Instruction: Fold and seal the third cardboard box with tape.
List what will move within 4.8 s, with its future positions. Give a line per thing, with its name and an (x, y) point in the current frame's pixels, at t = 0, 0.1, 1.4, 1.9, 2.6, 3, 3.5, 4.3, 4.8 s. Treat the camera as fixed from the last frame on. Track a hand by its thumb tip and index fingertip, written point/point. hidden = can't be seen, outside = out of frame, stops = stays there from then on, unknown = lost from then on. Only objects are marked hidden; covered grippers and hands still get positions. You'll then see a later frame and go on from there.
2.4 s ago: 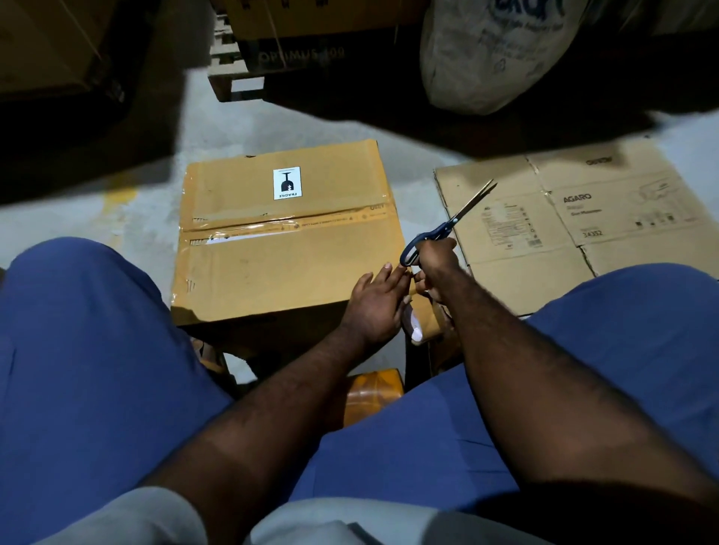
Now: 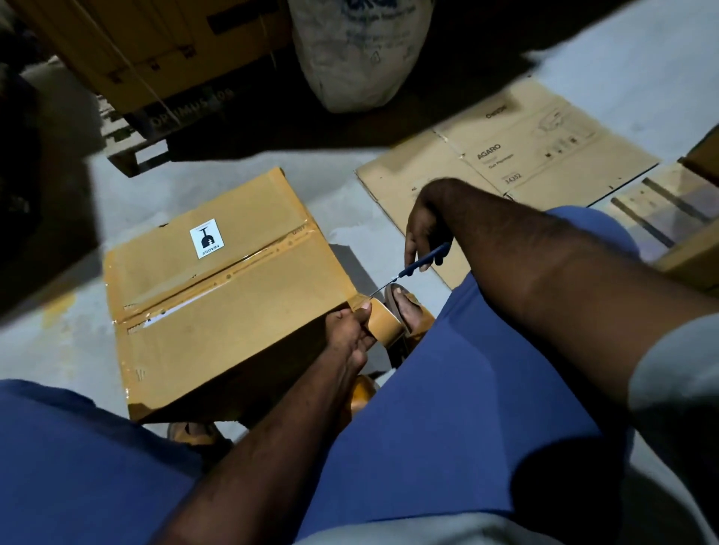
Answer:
blue-handled scissors: hidden hidden hidden hidden (301, 248) (278, 267) (284, 275) (285, 272) (268, 264)
roll of brown tape: (383, 321) (382, 322) (383, 323) (391, 336) (301, 291) (261, 286) (269, 288) stops
left hand: (372, 309)/(370, 309) (371, 309)/(371, 309) (370, 312)/(370, 311) (376, 324)/(380, 321) (297, 275)/(288, 263) (256, 277)/(240, 268) (264, 275)/(249, 268) (274, 279)/(259, 270) (271, 277)/(257, 269)

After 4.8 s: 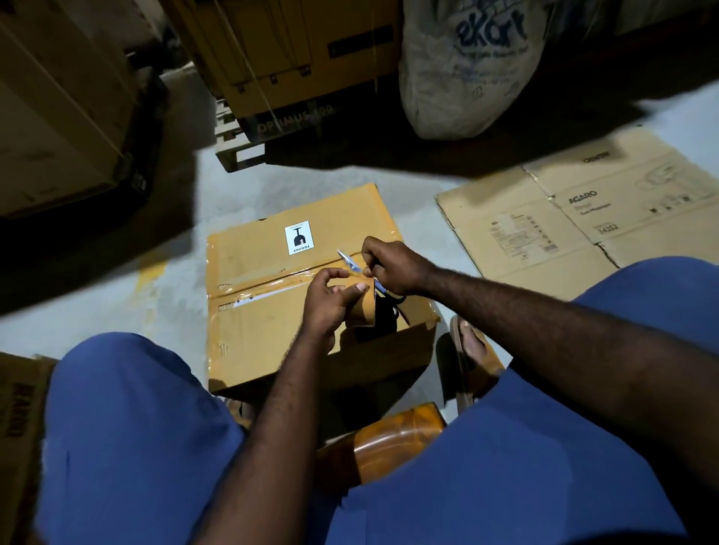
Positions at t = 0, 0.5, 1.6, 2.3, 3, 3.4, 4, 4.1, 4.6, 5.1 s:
blue-handled scissors: (363, 273) (369, 284) (348, 261) (414, 191) (498, 253) (501, 318) (494, 309) (495, 308) (497, 301) hidden
roll of brown tape: (358, 301) (349, 289) (347, 277) (408, 198) (500, 258) (502, 319) (495, 312) (495, 311) (498, 309) hidden
left hand: (364, 286)/(351, 276) (352, 282)/(332, 262) (348, 290)/(334, 284) (414, 205)/(411, 201) (506, 283)/(506, 275) (494, 337)/(502, 330) (488, 328)/(481, 323) (489, 324)/(480, 320) (490, 243)/(472, 233) (363, 192)/(363, 181)
right hand: (376, 266)/(370, 266) (381, 265)/(381, 256) (357, 279)/(357, 262) (419, 201)/(414, 190) (511, 264)/(499, 255) (506, 327)/(502, 320) (501, 321)/(499, 311) (500, 320)/(500, 308) (494, 250)/(485, 228) (367, 194)/(360, 175)

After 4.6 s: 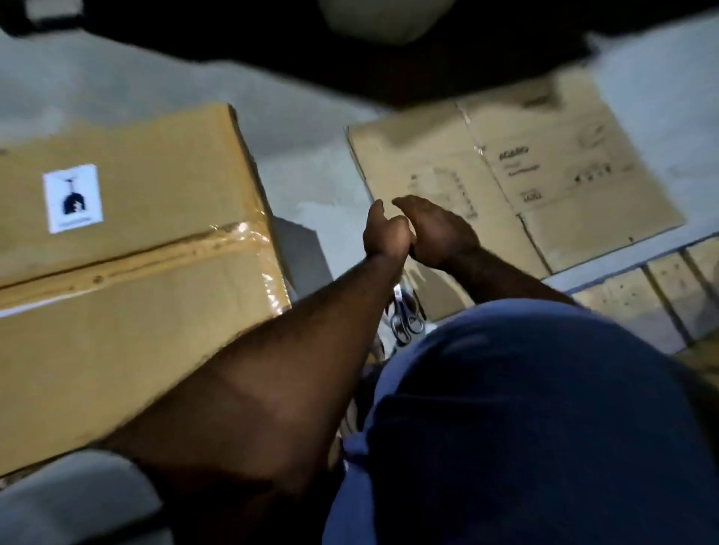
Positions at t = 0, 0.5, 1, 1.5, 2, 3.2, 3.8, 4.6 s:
Beardo cardboard box with fragile sticker: (129, 275) (129, 275) (129, 275) (166, 278) (79, 178) (102, 206) (14, 152) (116, 301)
left hand: (401, 225)/(380, 204) (133, 137)/(146, 107) outside outside outside outside outside outside
right hand: (405, 234)/(397, 199) (153, 141)/(140, 90) (168, 199)/(226, 165) (178, 191)/(237, 162) (117, 63)/(216, 61) (196, 141)/(250, 162) (166, 69)/(215, 131) (226, 234)/(233, 260)

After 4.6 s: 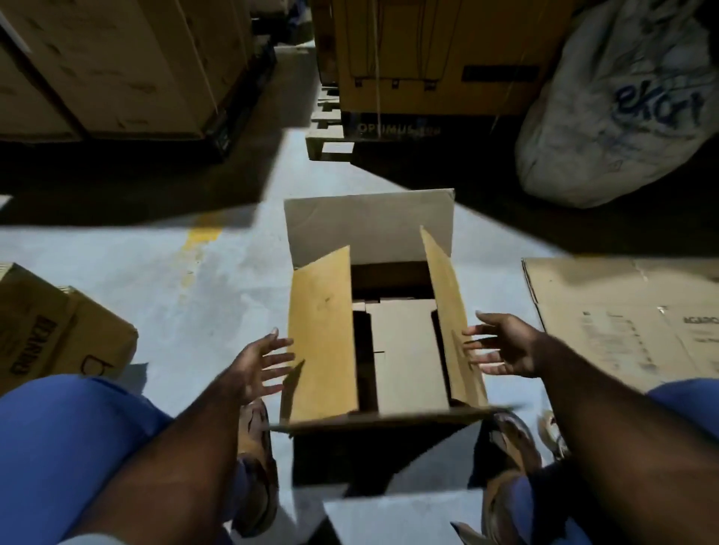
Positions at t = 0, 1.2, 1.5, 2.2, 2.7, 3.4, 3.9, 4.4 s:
Beardo cardboard box with fragile sticker: (380, 337) (380, 339) (378, 333) (379, 346) (380, 349) (378, 349) (312, 270) (267, 336)
left hand: (279, 331)/(295, 347) (355, 394)/(361, 369) (350, 356)/(355, 314) (369, 295)/(351, 249) (324, 324)/(302, 308) (334, 323)/(297, 306) (252, 249)/(199, 239) (187, 347)/(125, 358)
right hand: (476, 316)/(469, 335) (439, 409)/(424, 389) (422, 329)/(408, 299) (393, 276)/(399, 259) (414, 330)/(426, 315) (408, 324)/(442, 299) (335, 244)/(366, 219) (263, 301)/(283, 274)

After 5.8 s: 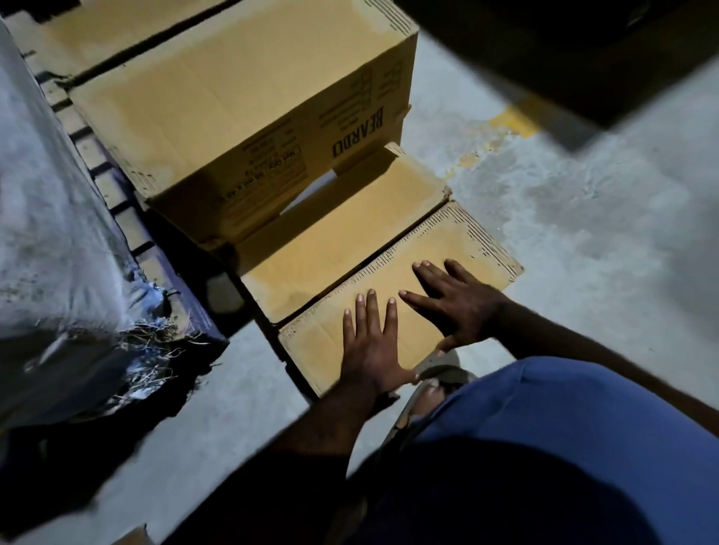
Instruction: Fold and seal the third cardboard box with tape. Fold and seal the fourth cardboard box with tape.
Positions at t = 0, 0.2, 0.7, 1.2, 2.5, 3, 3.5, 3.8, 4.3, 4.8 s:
Beardo cardboard box with fragile sticker: (371, 264) (371, 265) (353, 251) (523, 381) stops
left hand: (423, 371)/(390, 298) (416, 362)/(379, 289) (383, 331)/(344, 273) (434, 313)/(416, 283) outside outside outside outside outside outside
right hand: (429, 350)/(406, 284) (436, 349)/(399, 282) (403, 312)/(377, 268) (464, 310)/(451, 266) outside outside outside outside outside outside

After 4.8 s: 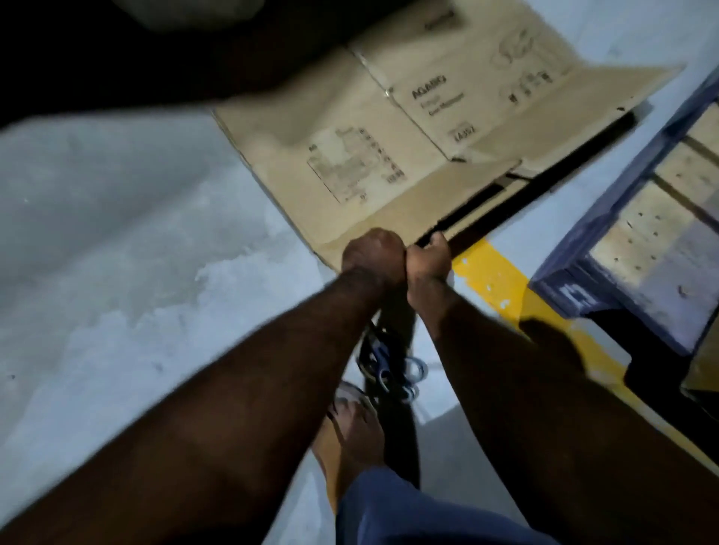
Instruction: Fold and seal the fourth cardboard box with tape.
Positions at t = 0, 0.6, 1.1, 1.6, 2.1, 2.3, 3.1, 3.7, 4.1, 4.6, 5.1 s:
Agaro cardboard box: (427, 135) outside hidden hidden hidden hidden hidden hidden hidden hidden hidden
left hand: (401, 253)/(387, 248) outside unknown
right hand: (407, 252)/(412, 239) outside unknown

